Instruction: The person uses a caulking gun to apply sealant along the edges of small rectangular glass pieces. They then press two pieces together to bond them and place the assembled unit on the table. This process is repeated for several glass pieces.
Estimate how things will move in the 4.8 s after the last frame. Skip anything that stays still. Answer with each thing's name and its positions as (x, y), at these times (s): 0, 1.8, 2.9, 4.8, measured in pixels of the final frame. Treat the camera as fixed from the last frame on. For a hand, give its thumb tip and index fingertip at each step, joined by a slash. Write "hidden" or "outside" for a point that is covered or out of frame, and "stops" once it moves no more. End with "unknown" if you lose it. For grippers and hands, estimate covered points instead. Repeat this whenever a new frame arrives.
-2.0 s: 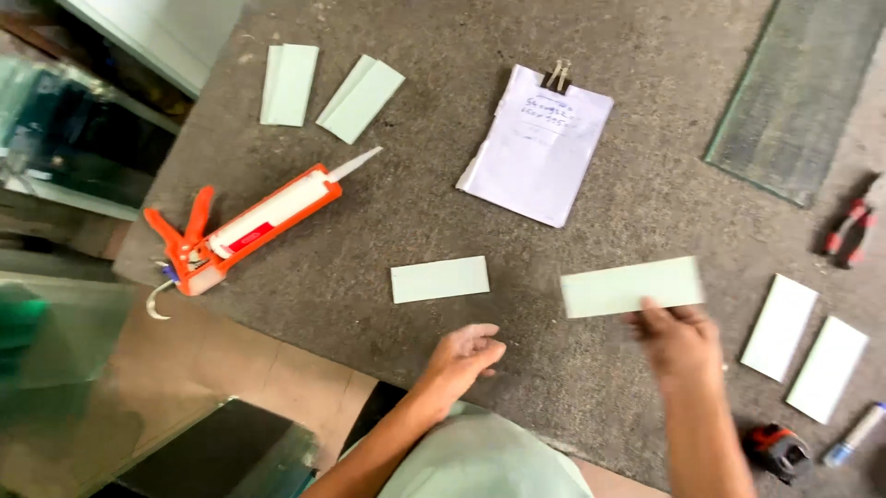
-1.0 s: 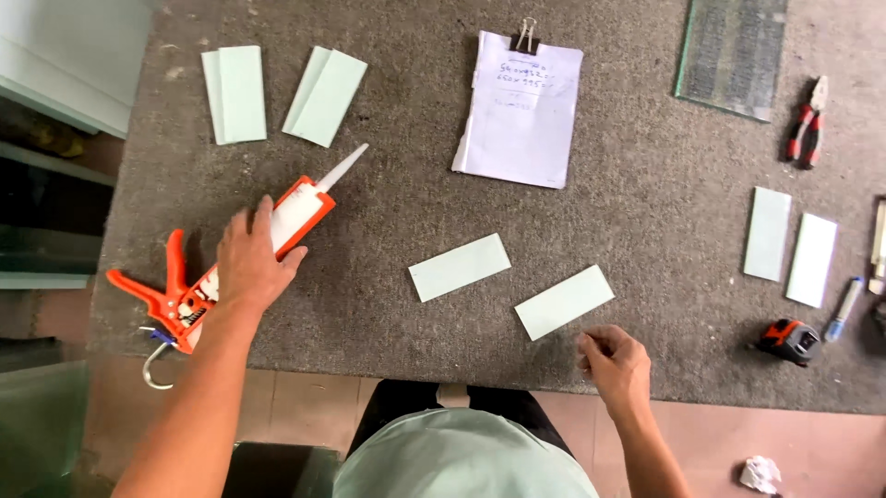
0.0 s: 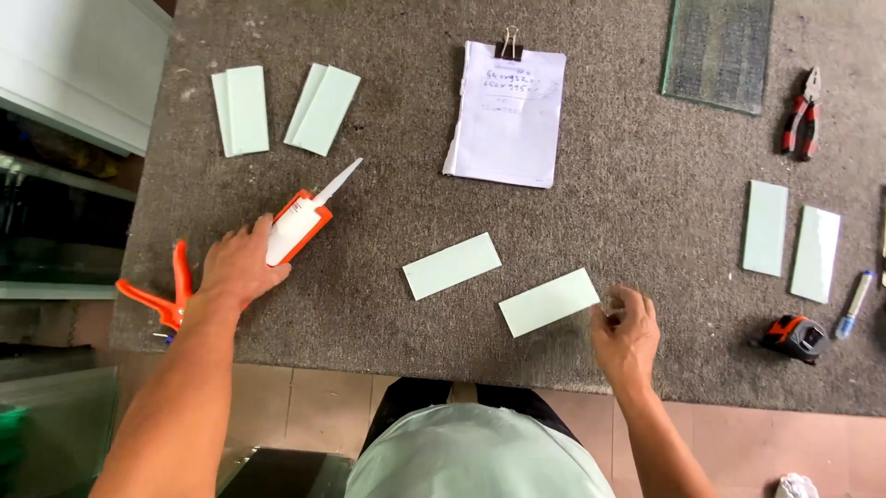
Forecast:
orange caulking gun: (253, 259) (504, 414) (497, 402) (542, 421)
left hand: (289, 264)/(264, 220) (425, 335)/(442, 341) (423, 329)/(436, 337) (469, 347)/(475, 322)
right hand: (597, 308)/(611, 293) (570, 476)/outside (570, 469)/(540, 487) outside

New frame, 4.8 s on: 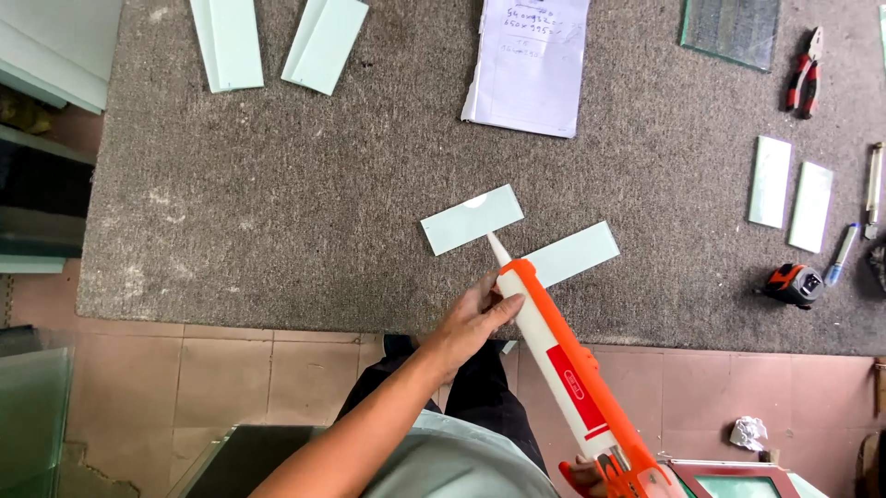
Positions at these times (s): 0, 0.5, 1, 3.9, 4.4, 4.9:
orange caulking gun: (570, 373) (583, 346) (580, 342) (694, 189) stops
pale green rectangular glass piece: (570, 255) (570, 255) (570, 255) (570, 255) (546, 256) (520, 258)
left hand: (524, 294)/(513, 274) (551, 267)/(544, 251) (548, 263)/(544, 252) unknown
right hand: (597, 449)/(575, 464) (637, 417)/(592, 412) (628, 414)/(585, 408) unknown

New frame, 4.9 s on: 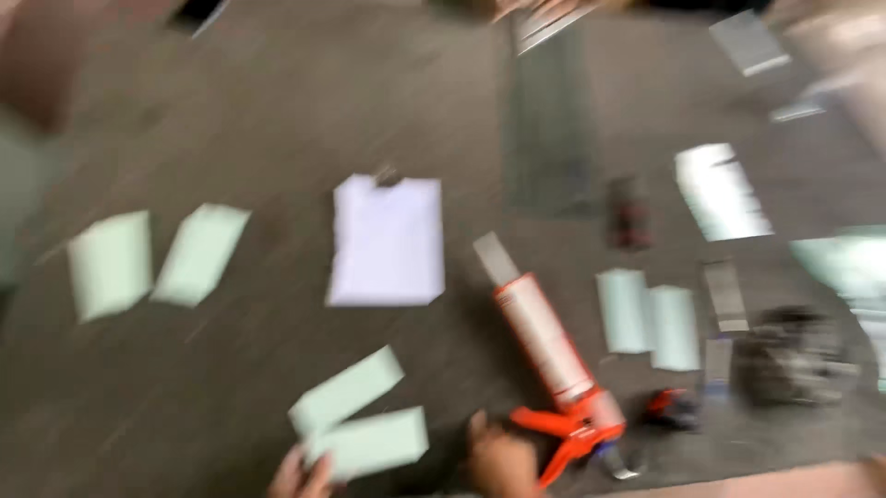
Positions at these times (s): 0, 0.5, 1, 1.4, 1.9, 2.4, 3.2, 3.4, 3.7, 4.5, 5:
pale green rectangular glass piece: (388, 443) (353, 455) (349, 442) (353, 438) (344, 426) stops
right hand: (490, 463)/(499, 453) (400, 437)/(399, 432) (401, 433)/(399, 403) (402, 421)/(396, 396) (391, 411)/(388, 392) (391, 409)/(388, 388) (392, 406)/(390, 388) (390, 405)/(389, 388) (391, 406)/(389, 390) stops

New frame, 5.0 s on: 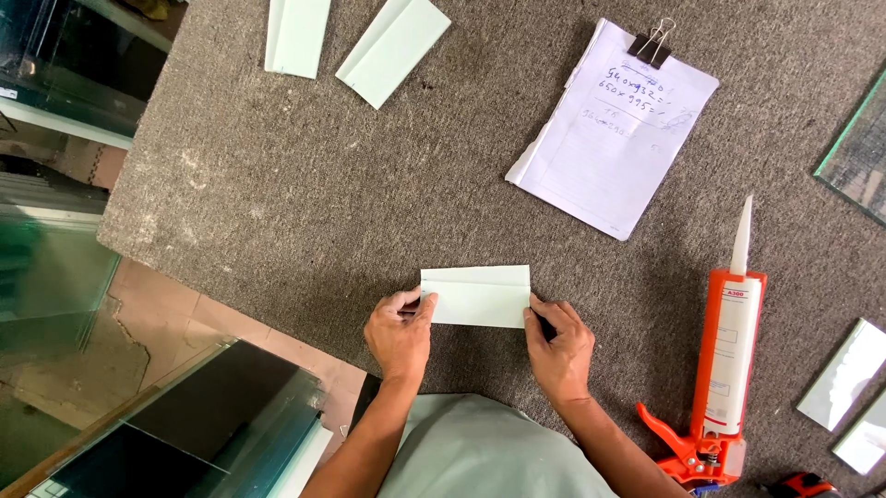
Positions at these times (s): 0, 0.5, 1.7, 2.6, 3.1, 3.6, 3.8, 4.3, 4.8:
pale green rectangular glass piece: (475, 304) (475, 305) (475, 306) (474, 303) (474, 302) (458, 307) (404, 278) (255, 180) (252, 181)
pale green rectangular glass piece: (475, 277) (475, 277) (475, 277) (475, 273) (475, 271) (461, 273) (409, 245) (262, 160) (266, 166)
left hand: (434, 298)/(419, 292) (433, 298)/(419, 293) (431, 298)/(418, 294) (429, 299)/(416, 293) (431, 300)/(419, 291) (400, 303)/(401, 294) (347, 288)/(349, 281) (219, 220)/(221, 221) (213, 217)/(221, 221)
right hand: (527, 313)/(527, 305) (539, 296)/(536, 293) (537, 292)/(535, 292) (539, 292)/(535, 292) (534, 298)/(534, 295) (514, 292)/(512, 291) (459, 258)/(458, 256) (283, 133)/(289, 123) (278, 133)/(283, 124)

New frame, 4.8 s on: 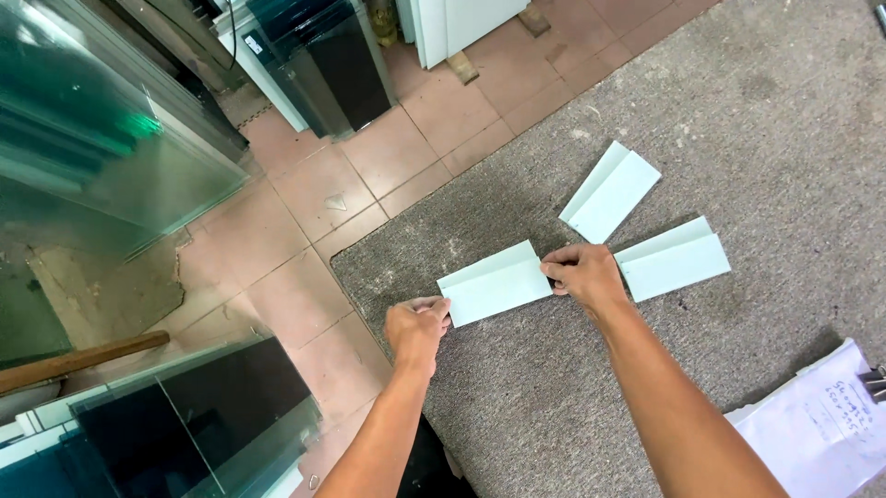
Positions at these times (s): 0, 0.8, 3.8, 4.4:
left hand: (449, 303)/(443, 302) (449, 302)/(445, 302) (664, 493)/(681, 465) outside/(719, 494)
right hand: (547, 269)/(548, 259) (549, 266)/(551, 258) outside outside

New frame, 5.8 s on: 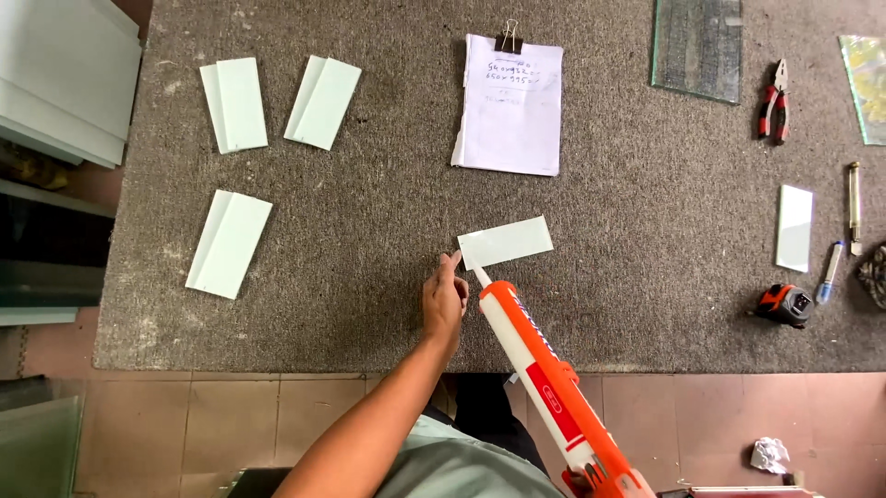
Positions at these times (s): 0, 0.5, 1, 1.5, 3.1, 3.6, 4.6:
orange caulking gun: (551, 391) (544, 383) (538, 381) (538, 382) (608, 399) (612, 370) (614, 373)
left hand: (444, 259)/(460, 254) (442, 253)/(459, 244) (447, 253)/(459, 245) (449, 252)/(462, 246) (534, 292)/(525, 275) (584, 265)/(554, 254) (582, 268)/(552, 257)
right hand: (600, 447)/(589, 452) (588, 440)/(563, 457) (595, 435)/(558, 456) (583, 434)/(565, 458) (648, 471)/(608, 476) (660, 437)/(612, 439) (662, 440)/(600, 463)

